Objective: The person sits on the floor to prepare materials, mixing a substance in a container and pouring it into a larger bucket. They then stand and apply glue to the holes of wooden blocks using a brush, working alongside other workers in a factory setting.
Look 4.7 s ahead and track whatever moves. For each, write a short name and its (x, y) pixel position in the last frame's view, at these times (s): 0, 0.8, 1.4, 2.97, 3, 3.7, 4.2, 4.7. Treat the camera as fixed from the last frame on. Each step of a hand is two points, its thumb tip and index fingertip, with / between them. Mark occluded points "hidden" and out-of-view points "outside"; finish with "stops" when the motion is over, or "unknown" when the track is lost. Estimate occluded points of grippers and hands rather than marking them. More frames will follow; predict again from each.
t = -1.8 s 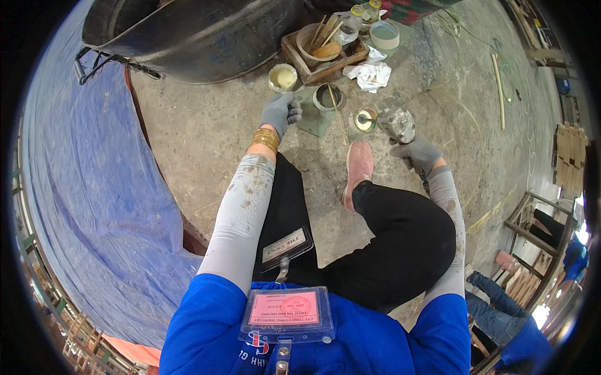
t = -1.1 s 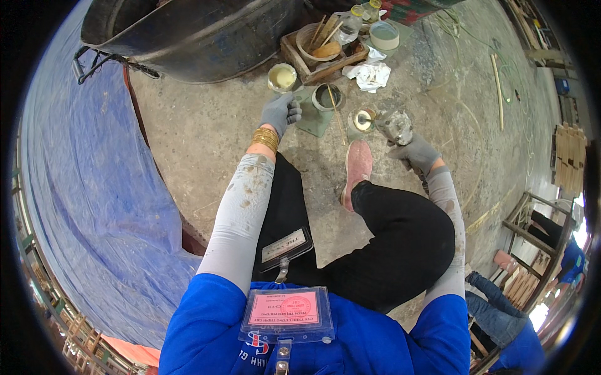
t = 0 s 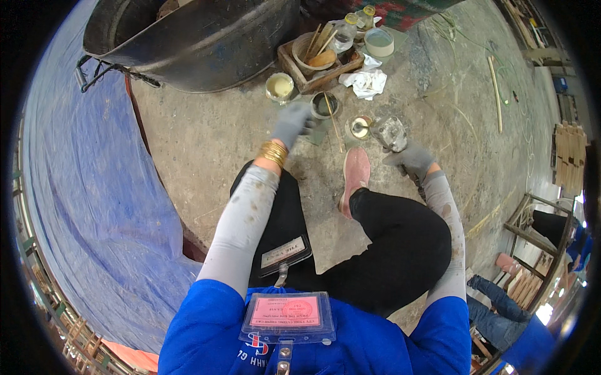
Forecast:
silver pneumatic drill: (393, 134) (407, 134) (409, 152) (399, 125) stops
thin metal mixing rod: (366, 128) (353, 123) hidden (324, 91) (321, 92) (301, 125) (293, 117) (294, 128)
thin wooden glue stick: (333, 121) (333, 121) (333, 121) (333, 121) (333, 121) (333, 118) (346, 113) (396, 126)
left hand: (313, 106)/(312, 109) (400, 126)/(385, 110) (384, 131)/(388, 136) (317, 109)/(313, 110) (312, 110)/(308, 110) (303, 140)/(301, 147) (287, 127)/(275, 126) (335, 144)/(320, 138)
right hand: (388, 159)/(389, 152) (397, 154)/(400, 151) (402, 173)/(407, 170) (402, 129)/(406, 123) (400, 128)/(403, 122) (335, 142)/(341, 144) (356, 143)/(356, 144) (399, 159)/(394, 152)

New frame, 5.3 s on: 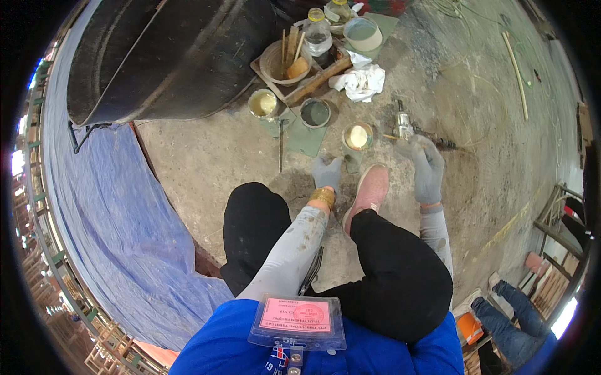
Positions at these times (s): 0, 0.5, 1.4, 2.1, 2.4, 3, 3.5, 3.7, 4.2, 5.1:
glue cup on small greenish base: (358, 137) (360, 138) (395, 131) (538, 61) hidden hidden hidden hidden hidden outside
thin wooden glue stick: (396, 138) (382, 147) (423, 152) (582, 161) hidden hidden hidden hidden hidden outside
left hand: (335, 158)/(325, 156) (361, 162)/(356, 161) (371, 144)/(374, 145) (462, 46)/(461, 50) unknown
right hand: (413, 146)/(408, 138) (394, 141)/(392, 140) (420, 150)/(416, 147) (540, 164)/(558, 152) unknown

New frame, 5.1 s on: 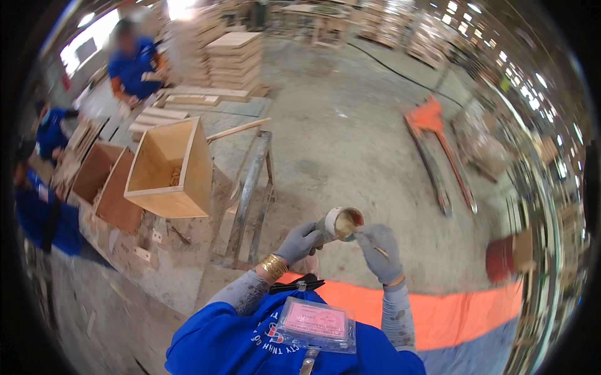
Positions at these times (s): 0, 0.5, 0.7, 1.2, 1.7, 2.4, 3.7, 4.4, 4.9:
glue cup on small greenish base: (344, 223) (362, 118) (345, 95) (295, 63) (250, 54) (194, 68) (164, 97) stops
thin wooden glue stick: (366, 239) (383, 113) (366, 90) (309, 51) (258, 40) (202, 52) (162, 87) (168, 91) (166, 94)
left hand: (319, 232)/(322, 237) (350, 129)/(351, 133) (338, 104)/(339, 107) (292, 69)/(294, 71) (251, 59)/(252, 61) (200, 70)/(198, 75) (173, 96)/(174, 99) (182, 92)/(179, 94) (181, 96)/(178, 98)
right hand: (361, 240)/(360, 239) (377, 116)/(376, 117) (363, 93)/(360, 93) (307, 50)/(307, 50) (257, 40)/(256, 41) (200, 50)/(198, 51) (162, 84)/(161, 88) (163, 98)/(157, 102) (157, 105)/(155, 110)

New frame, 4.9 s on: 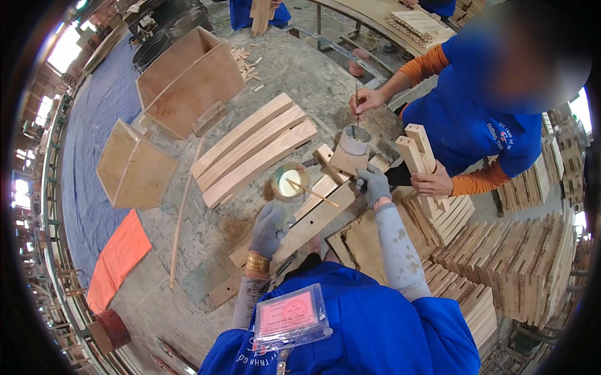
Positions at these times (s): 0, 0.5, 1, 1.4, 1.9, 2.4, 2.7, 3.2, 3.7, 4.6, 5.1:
glue cup on small greenish base: (291, 182) (299, 177) (319, 151) (347, 147) (350, 148) (347, 143) hidden hidden hidden hidden hidden
thin wooden glue stick: (313, 193) (323, 189) (341, 162) (365, 153) (374, 155) (365, 143) hidden hidden hidden hidden hidden
white cup on brown board: (354, 145) (357, 147) (367, 165) (384, 180) (394, 208) (374, 223) (318, 229) (130, 318) (92, 285) (89, 124) (116, 87)
left hand: (287, 222)/(286, 213) (287, 206)/(293, 203) (302, 173)/(307, 166) (329, 157)/(329, 156) (331, 150)/(328, 151) (323, 154)/(320, 153) (295, 250)/(300, 237) (155, 329)/(150, 320) (104, 295)/(104, 288) (93, 133)/(95, 131) (118, 94)/(119, 95)
right hand: (359, 169)/(358, 163) (367, 178)/(367, 169) (379, 197)/(382, 186) (392, 211)/(395, 201) (397, 240)/(401, 228) (388, 252)/(391, 237) (342, 255)/(345, 231) (176, 322)/(171, 307) (119, 276)/(118, 269) (125, 136)/(129, 135) (140, 74)/(143, 74)

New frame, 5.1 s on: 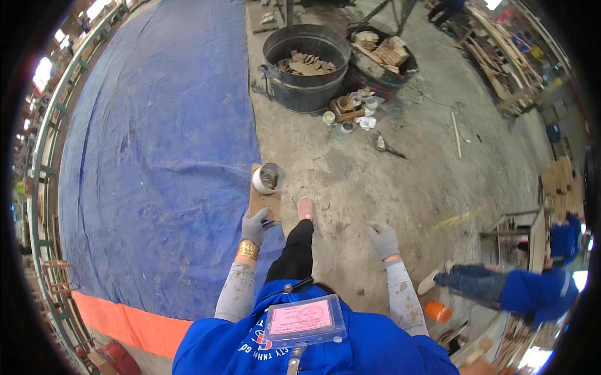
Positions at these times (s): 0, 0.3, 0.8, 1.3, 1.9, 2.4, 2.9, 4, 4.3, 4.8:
white cup on brown board: (268, 183) (307, 126) (313, 130) (315, 122) (331, 130) (352, 129) (364, 122) (332, 115) (319, 109) (316, 103)
flat orange wooden spatula: hidden (348, 104) (348, 104) (350, 103) (374, 128) (368, 134) (370, 136) (349, 117) (330, 111) (328, 104)
left hand: (265, 209)/(265, 202) (301, 141)/(302, 137) (312, 141)/(311, 141) (308, 128)/(306, 129) (321, 135)/(320, 137) (344, 133)/(343, 135) (358, 124)/(356, 124) (323, 115)/(321, 116) (310, 112)/(308, 112) (306, 105)/(303, 102)
right hand: (369, 228)/(370, 226) (369, 143)/(371, 145) (350, 107)/(354, 105) (355, 104)/(354, 102) (380, 134)/(379, 135) (367, 138)/(365, 141) (370, 141)/(370, 142) (359, 127)/(357, 121) (337, 120)/(335, 115) (338, 112)/(333, 107)

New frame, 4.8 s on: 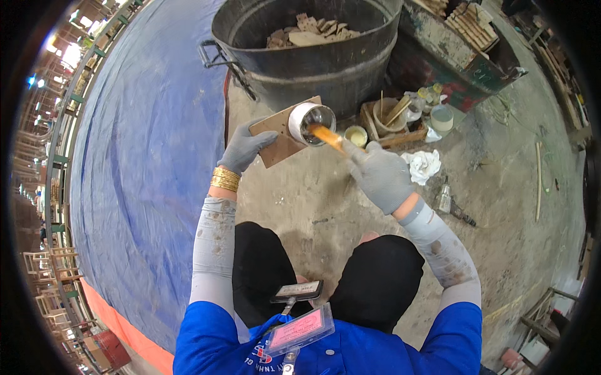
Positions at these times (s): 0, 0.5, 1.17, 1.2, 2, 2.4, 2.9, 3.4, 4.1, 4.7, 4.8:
white cup on brown board: (307, 126) (280, 86) (242, 53) (240, 53) (244, 27) (249, 12) (254, 2) outside outside outside outside
flat orange wooden spatula: (330, 138) (316, 79) (258, 50) (251, 38) (226, 35) (222, 4) (226, 0) outside outside outside (249, 2)
left hand: (277, 135)/(278, 123) (242, 85)/(245, 73) (199, 44)/(205, 35) (197, 42)/(204, 34) (187, 24)/(195, 18) (185, 11)/(192, 6) outside outside outside outside outside
right hand: (359, 160)/(348, 142) (336, 102)/(332, 83) (277, 41)/(308, 46) (271, 36)/(303, 41) (243, 7)/(272, 4) outside outside outside outside (290, 23)/(285, 9) (295, 29)/(287, 10)

